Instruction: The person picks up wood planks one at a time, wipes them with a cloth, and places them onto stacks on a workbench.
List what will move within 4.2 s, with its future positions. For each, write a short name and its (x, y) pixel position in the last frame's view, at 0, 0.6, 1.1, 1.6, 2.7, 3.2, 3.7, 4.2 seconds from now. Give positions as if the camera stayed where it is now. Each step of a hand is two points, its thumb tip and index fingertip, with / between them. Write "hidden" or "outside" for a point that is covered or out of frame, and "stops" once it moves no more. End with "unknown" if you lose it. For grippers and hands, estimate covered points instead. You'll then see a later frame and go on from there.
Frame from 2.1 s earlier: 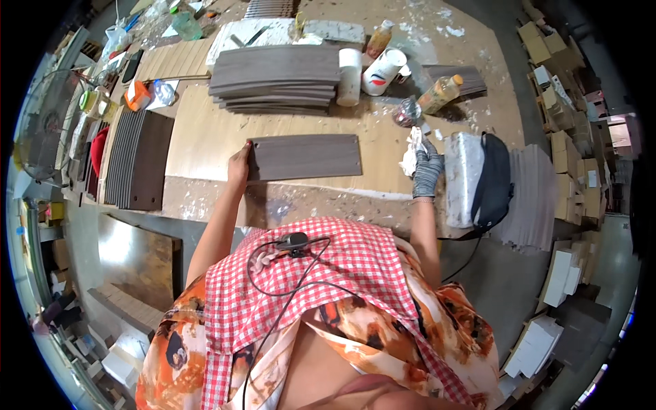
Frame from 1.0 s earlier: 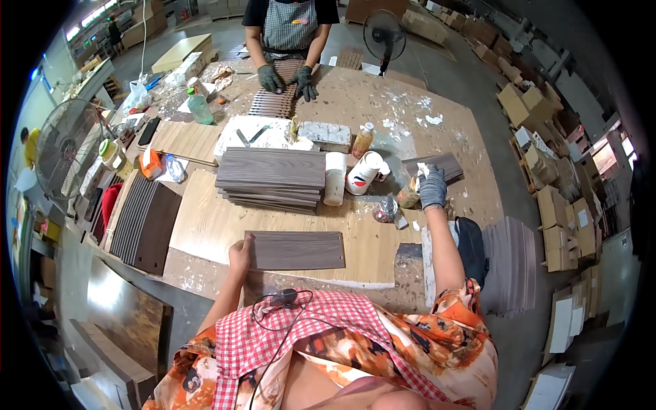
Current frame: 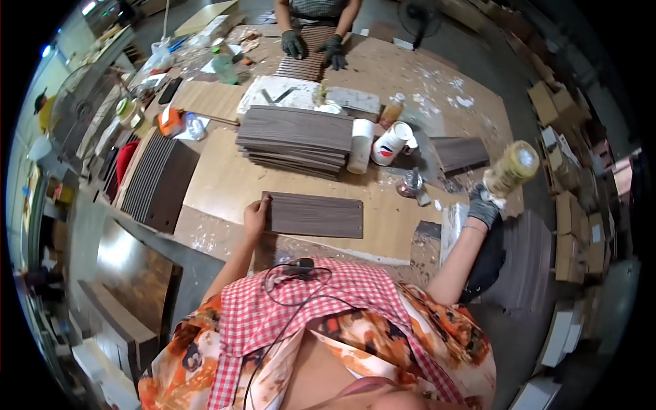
dark gray-brown wood plank: (313, 215) (322, 213) (317, 217) (300, 217) (280, 235) (308, 227) (328, 220) (336, 223)
stained white cloth: (485, 195) (450, 154) (445, 146) (309, 176) (281, 197) (307, 186) (322, 179) (332, 183)
orange-capped plastic bottle of yellowish liquid: (510, 170) (440, 174) (434, 168) stops
left hand: (268, 197)/(268, 211) (276, 196)/(275, 210) (286, 212)/(276, 210) (277, 220)/(261, 216) (284, 222)/(265, 218) (308, 207)/(290, 204) (334, 197)/(315, 196) (341, 199)/(321, 198)
right hand: (503, 183)/(510, 173) (449, 147)/(454, 144) (446, 138)/(448, 136) (317, 171)/(304, 168) (287, 196)/(274, 183) (319, 194)/(312, 178) (332, 196)/(332, 173) (340, 193)/(335, 176)

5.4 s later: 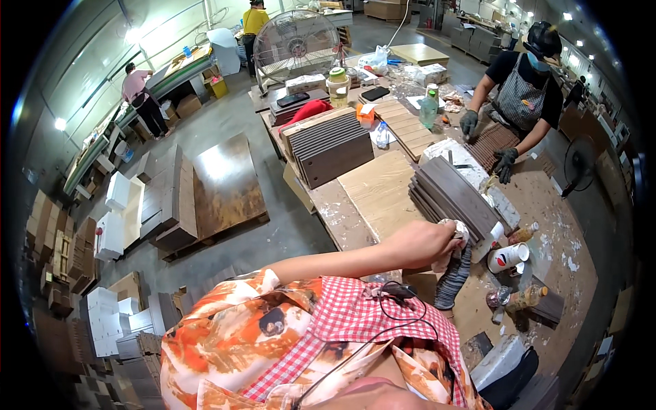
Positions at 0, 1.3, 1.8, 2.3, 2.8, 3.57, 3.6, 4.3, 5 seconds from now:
dark gray-brown wood plank: (436, 263) (436, 256) (420, 246) (392, 239) (386, 237) (428, 259) (430, 257) (428, 267) (412, 284)
stained white cloth: (456, 232) (463, 224) (430, 216) (409, 238) (396, 227) (483, 274) (487, 273) (454, 265) (424, 271)
left hand: (457, 242)/(443, 232) (450, 230)/(435, 228) (429, 221)/(413, 218) (378, 208)/(369, 215) (370, 204)/(365, 211) (392, 210)/(395, 221) (394, 209)/(397, 220) (413, 227)/(413, 234) (405, 259)/(401, 255)
right hand: (461, 250)/(461, 237) (471, 235)/(471, 224) (434, 233)/(437, 220) (412, 239)/(412, 227) (399, 235)/(401, 217) (483, 280)/(485, 272) (491, 280)/(493, 272) (450, 275)/(457, 262) (427, 273)/(430, 268)

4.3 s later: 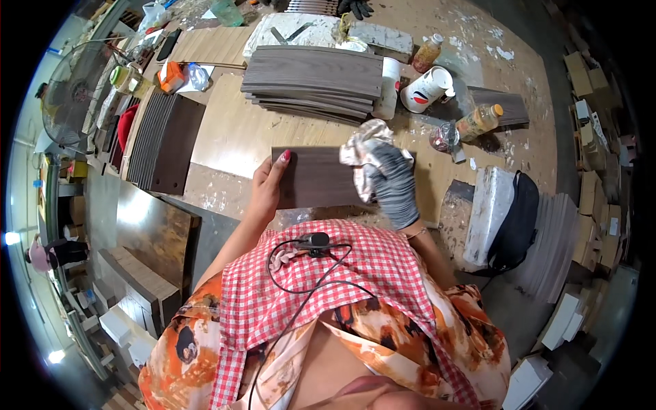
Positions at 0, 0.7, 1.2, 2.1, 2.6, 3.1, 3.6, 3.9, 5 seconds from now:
dark gray-brown wood plank: (336, 177) (340, 191) (343, 191) (345, 193) (328, 177) (319, 172) stops
stained white cloth: (364, 153) (343, 165) (369, 169) (313, 164) (389, 170) (362, 165) (343, 158) (377, 172) (360, 165)
left hand: (283, 154)/(292, 156) (312, 175)/(306, 171) (310, 176)/(306, 173) (310, 176)/(305, 172) (295, 159)/(274, 154) (333, 173)/(334, 158) (337, 175)/(323, 169) (339, 176)/(324, 172) (339, 175)/(327, 174)
right hand: (368, 167)/(365, 148) (347, 165)/(346, 158) (370, 171)/(369, 162) (321, 158)/(316, 148) (394, 170)/(392, 160) (367, 169)/(365, 161) (349, 163)/(346, 156) (382, 176)/(378, 167) (364, 165)/(361, 159)

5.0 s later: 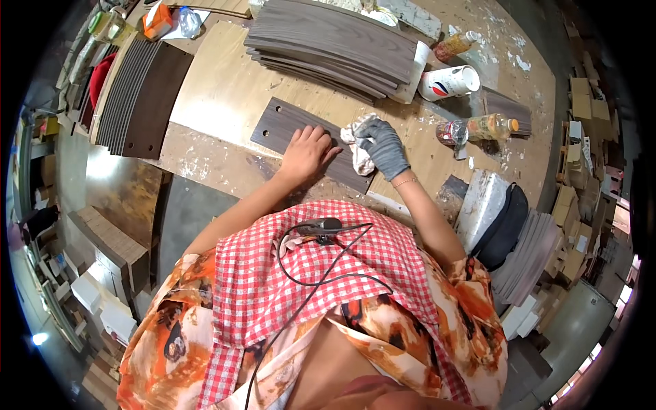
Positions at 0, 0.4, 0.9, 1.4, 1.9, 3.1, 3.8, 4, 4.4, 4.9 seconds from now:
dark gray-brown wood plank: (316, 146) (313, 147) (317, 148) (322, 141) (320, 142) (336, 141) (335, 145) (329, 141) (344, 145) (340, 149)
stained white cloth: (359, 141) (309, 112) (322, 120) (377, 160) (376, 158) (427, 146) (293, 156) (377, 152) (423, 145) (390, 145)
left hand: (338, 149)/(325, 146) (334, 156)/(320, 159) (310, 144)/(303, 153) (275, 116)/(262, 104) (265, 104)/(263, 105) (278, 138)/(274, 112) (279, 121)/(287, 126) (276, 118)/(282, 123) (286, 124)/(289, 129) (293, 136)/(295, 133)
right hand: (363, 142)/(361, 135) (310, 110)/(309, 105) (328, 135)/(325, 126) (377, 161)/(379, 154) (382, 156)/(385, 151) (423, 144)/(423, 132) (299, 168)/(292, 159) (375, 156)/(376, 148) (432, 145)/(437, 137) (396, 149)/(397, 137)

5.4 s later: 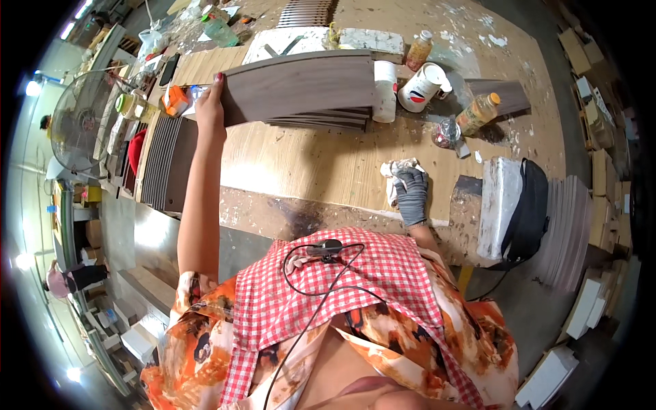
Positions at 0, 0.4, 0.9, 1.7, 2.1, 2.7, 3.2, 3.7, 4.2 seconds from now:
dark gray-brown wood plank: (297, 87) (307, 80) (305, 84) (312, 79) stops
dark gray-brown wood plank: (180, 164) (180, 164) (180, 164) (180, 164) (180, 164) (180, 164) (196, 163) (278, 180) (332, 182)
stained white cloth: (396, 176) (395, 177) (396, 177) (397, 177) (397, 177) (396, 170) (406, 161) (490, 97) (490, 93)
left hand: (217, 79)/(227, 84) (246, 59)/(250, 69) (328, 117)/(336, 55) (300, 98)/(305, 61) (178, 163)/(154, 163) (187, 177)/(170, 161) (186, 188)/(185, 188) (245, 206)/(241, 204) (299, 201)/(296, 193)
right hand: (398, 181)/(398, 172) (397, 182)/(396, 173) (398, 182)/(398, 173) (399, 182)/(399, 173) (400, 182)/(398, 172) (391, 177)/(396, 166) (409, 170)/(409, 156) (491, 99)/(493, 85) (492, 93)/(489, 81)

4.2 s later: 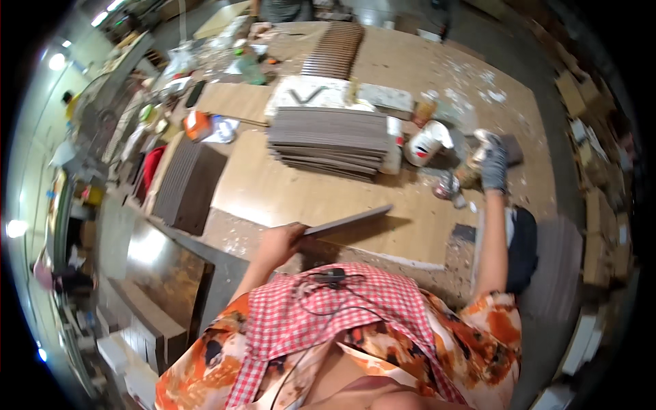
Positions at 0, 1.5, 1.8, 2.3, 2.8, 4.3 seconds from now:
dark gray-brown wood plank: (341, 222) (352, 229) stops
stained white cloth: (483, 145) (482, 151) (475, 146) (480, 150) (479, 147) (530, 185)
orange-capped plastic bottle of yellowish liquid: (472, 169) (469, 170) (464, 168) (468, 172) (467, 169) (502, 165)
left hand: (306, 239)/(303, 232) (322, 242)/(322, 232) stops
right hand: (485, 144)/(482, 133) (482, 150)/(487, 138) (477, 145)/(483, 139) (477, 150)/(488, 141) (478, 148)/(487, 140) (531, 175)/(528, 168)

